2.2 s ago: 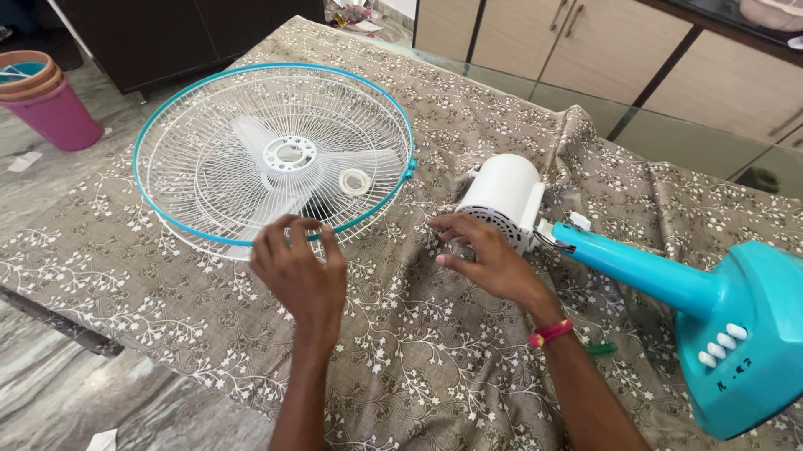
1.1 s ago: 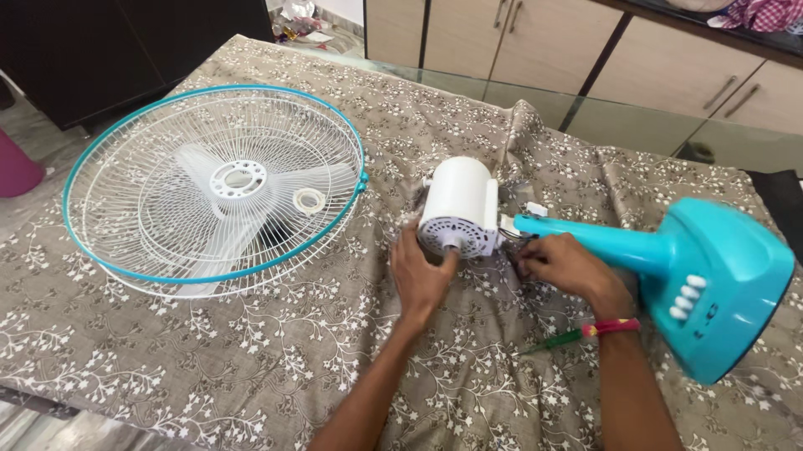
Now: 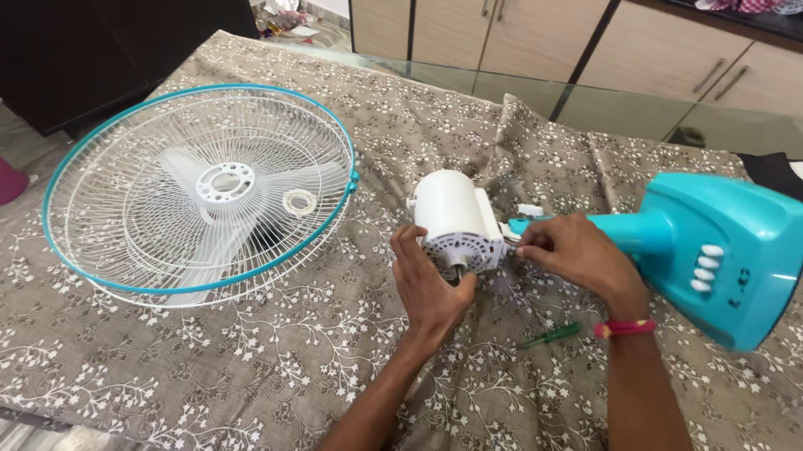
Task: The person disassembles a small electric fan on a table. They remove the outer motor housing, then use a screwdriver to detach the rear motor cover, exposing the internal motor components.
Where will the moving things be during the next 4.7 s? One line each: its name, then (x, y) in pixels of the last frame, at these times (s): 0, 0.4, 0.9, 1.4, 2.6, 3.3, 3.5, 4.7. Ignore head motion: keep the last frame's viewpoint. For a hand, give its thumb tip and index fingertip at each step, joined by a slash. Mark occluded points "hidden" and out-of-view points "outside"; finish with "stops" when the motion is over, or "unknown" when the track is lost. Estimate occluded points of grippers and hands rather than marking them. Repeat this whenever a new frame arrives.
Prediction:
teal fan stand with motor: (634, 234) (628, 242) (631, 246) (628, 248) (628, 256) (625, 238) (624, 234) (618, 241)
left hand: (465, 275)/(421, 233) (459, 265)/(444, 231) (483, 266)/(433, 220) (442, 251)/(416, 215) (421, 235)/(425, 202) (425, 234)/(404, 223) (434, 233)/(462, 234) (418, 229)/(455, 228)
right hand: (523, 256)/(528, 248) (490, 269)/(489, 236) (490, 268)/(493, 250) (489, 274)/(478, 234) (433, 226)/(449, 238) (466, 213)/(472, 240) (478, 208)/(479, 238) (416, 236)/(437, 249)

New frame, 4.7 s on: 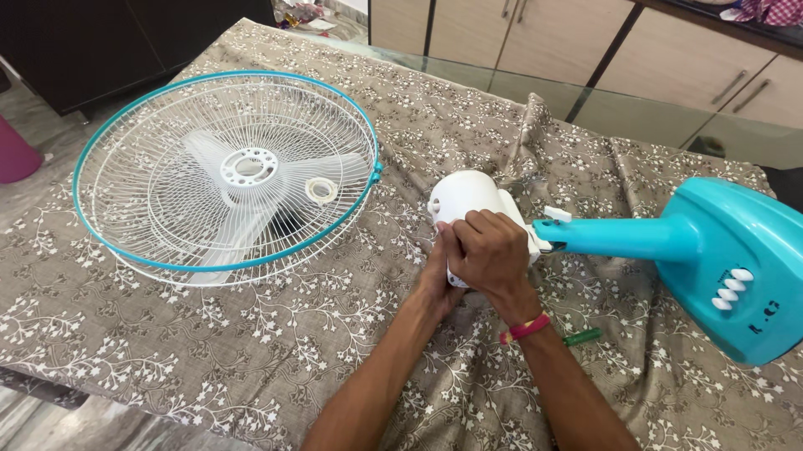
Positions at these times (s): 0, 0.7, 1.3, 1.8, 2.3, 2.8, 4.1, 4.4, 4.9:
white cylindrical motor housing: (470, 200) (465, 211) (479, 217) (477, 214) (475, 208) (476, 207) (474, 208) (474, 209) (496, 221)
left hand: (440, 221)/(475, 222) (447, 220)/(477, 229) (431, 218)/(476, 234) (450, 229)/(470, 235) (443, 222)/(467, 239) (453, 224)/(470, 235) (449, 221)/(469, 235) (453, 226)/(472, 239) (486, 240)/(495, 260)
right hand: (442, 225)/(462, 240) (477, 209)/(480, 219) (518, 278)/(504, 279) (506, 270)/(506, 253) (497, 272)/(499, 257) (504, 273)/(502, 259) (493, 280)/(491, 272) (494, 274)/(479, 271) (513, 273)/(484, 277)

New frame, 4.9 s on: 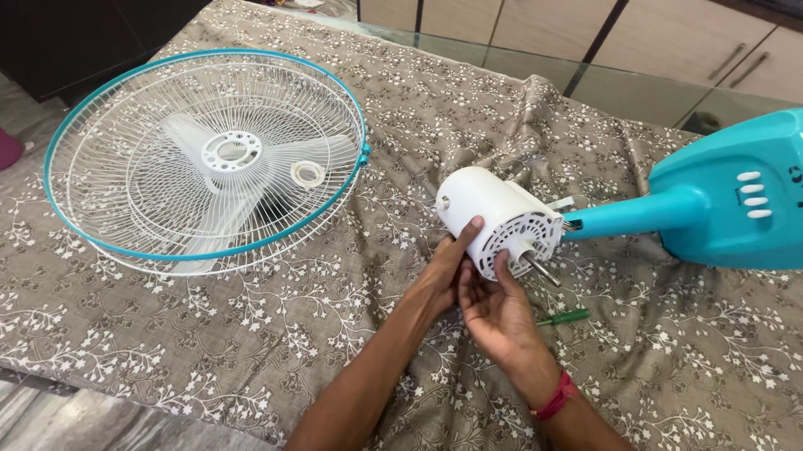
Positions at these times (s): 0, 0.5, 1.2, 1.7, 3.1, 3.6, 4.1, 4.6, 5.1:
white cylindrical motor housing: (487, 203) (480, 207) (487, 202) (500, 207) (489, 207) (476, 205) (469, 198) (458, 193) (466, 195)
teal fan stand with motor: (655, 212) (646, 189) (656, 192) (665, 197) (652, 190) (639, 187) (639, 190) (635, 196) (641, 196)
left hand: (476, 223)/(487, 244) (481, 219)/(496, 247) (496, 251)/(495, 199) (494, 254)/(512, 207) (499, 238)/(494, 196) (489, 243)/(484, 194) (483, 235)/(472, 184) (465, 236)/(462, 192) (445, 234)/(472, 194)
right hand: (504, 257)/(475, 262) (512, 249)/(493, 259) (510, 251)/(493, 259) (512, 255)/(492, 263) (505, 257)/(491, 264) (490, 269)/(485, 267) (462, 284)/(468, 264) (478, 257)/(457, 216) (476, 261)/(461, 239)

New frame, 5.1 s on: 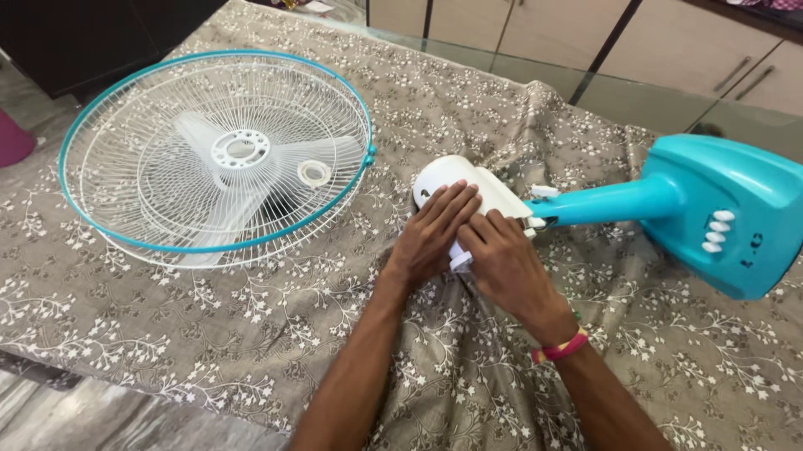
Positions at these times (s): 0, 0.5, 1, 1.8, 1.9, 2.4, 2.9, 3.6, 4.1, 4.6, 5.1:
white cylindrical motor housing: (470, 194) (475, 199) (471, 198) (450, 195) (448, 193) (445, 196) (442, 202) stops
teal fan stand with motor: (640, 199) (641, 206) (637, 210) (621, 212) (622, 210) (620, 210) (615, 213) (618, 217) (615, 214) (612, 207) (611, 204)
left hand: (449, 232)/(476, 194) (455, 218)/(427, 160) (420, 188)/(457, 190) (396, 188)/(432, 183) (393, 189)/(428, 183) (392, 187)/(426, 183) (388, 194)/(425, 176) (388, 195)/(422, 181) (393, 195)/(421, 176) (402, 191)/(400, 168) (400, 194)/(400, 173)
right hand: (478, 258)/(464, 236) (469, 260)/(467, 248) (474, 262)/(472, 249) (449, 265)/(479, 240) (451, 264)/(480, 239) (455, 266)/(474, 245) (451, 271)/(479, 258) (451, 274)/(478, 259) (460, 269)/(491, 250) (460, 263)/(490, 237) (457, 264)/(491, 240)

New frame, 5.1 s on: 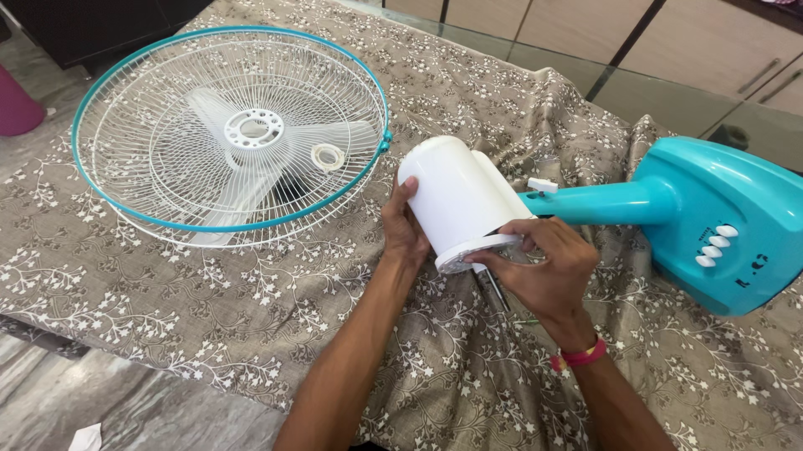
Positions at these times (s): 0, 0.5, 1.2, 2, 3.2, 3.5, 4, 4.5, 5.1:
white cylindrical motor housing: (459, 194) (461, 190) (452, 188) (430, 172) (228, 146) (224, 148) (216, 149) (211, 132) (211, 132)
teal fan stand with motor: (634, 203) (634, 202) (634, 204) (644, 216) (636, 205) stops
left hand: (417, 181)/(416, 160) (408, 187)/(427, 161) (409, 182)/(403, 155) (398, 159)/(377, 128) (283, 147)/(226, 159) (264, 161)/(223, 165) (270, 160)/(208, 134) (321, 182)/(295, 168) (337, 167)/(296, 151)
right hand: (472, 255)/(508, 233) (477, 250)/(513, 225) (469, 252)/(504, 229) (475, 263)/(505, 245) (465, 269)/(483, 240) stops

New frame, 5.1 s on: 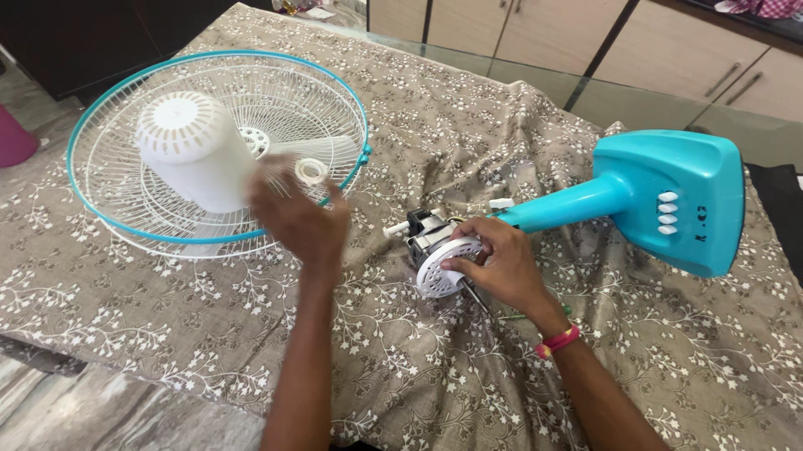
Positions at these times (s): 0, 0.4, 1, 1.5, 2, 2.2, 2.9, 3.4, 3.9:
white cylindrical motor housing: (197, 150) (203, 144) (378, 114) (438, 113) (419, 125) (419, 132) (410, 140) stops
left hand: (322, 177)/(281, 162) (244, 153)/(117, 122) (427, 136)/(325, 96) (474, 139)/(413, 85) (442, 140)/(397, 112) (440, 144)/(390, 122) (431, 174)/(419, 173) (433, 260)/(440, 210) (444, 283)/(451, 204)
right hand: (443, 266)/(458, 238) (444, 264)/(461, 236) (446, 263)/(464, 236) (448, 261)/(466, 235) (448, 262)/(463, 235) (447, 262)/(463, 235) (447, 261)/(463, 235) (456, 247)/(464, 219) (507, 208)/(503, 224)

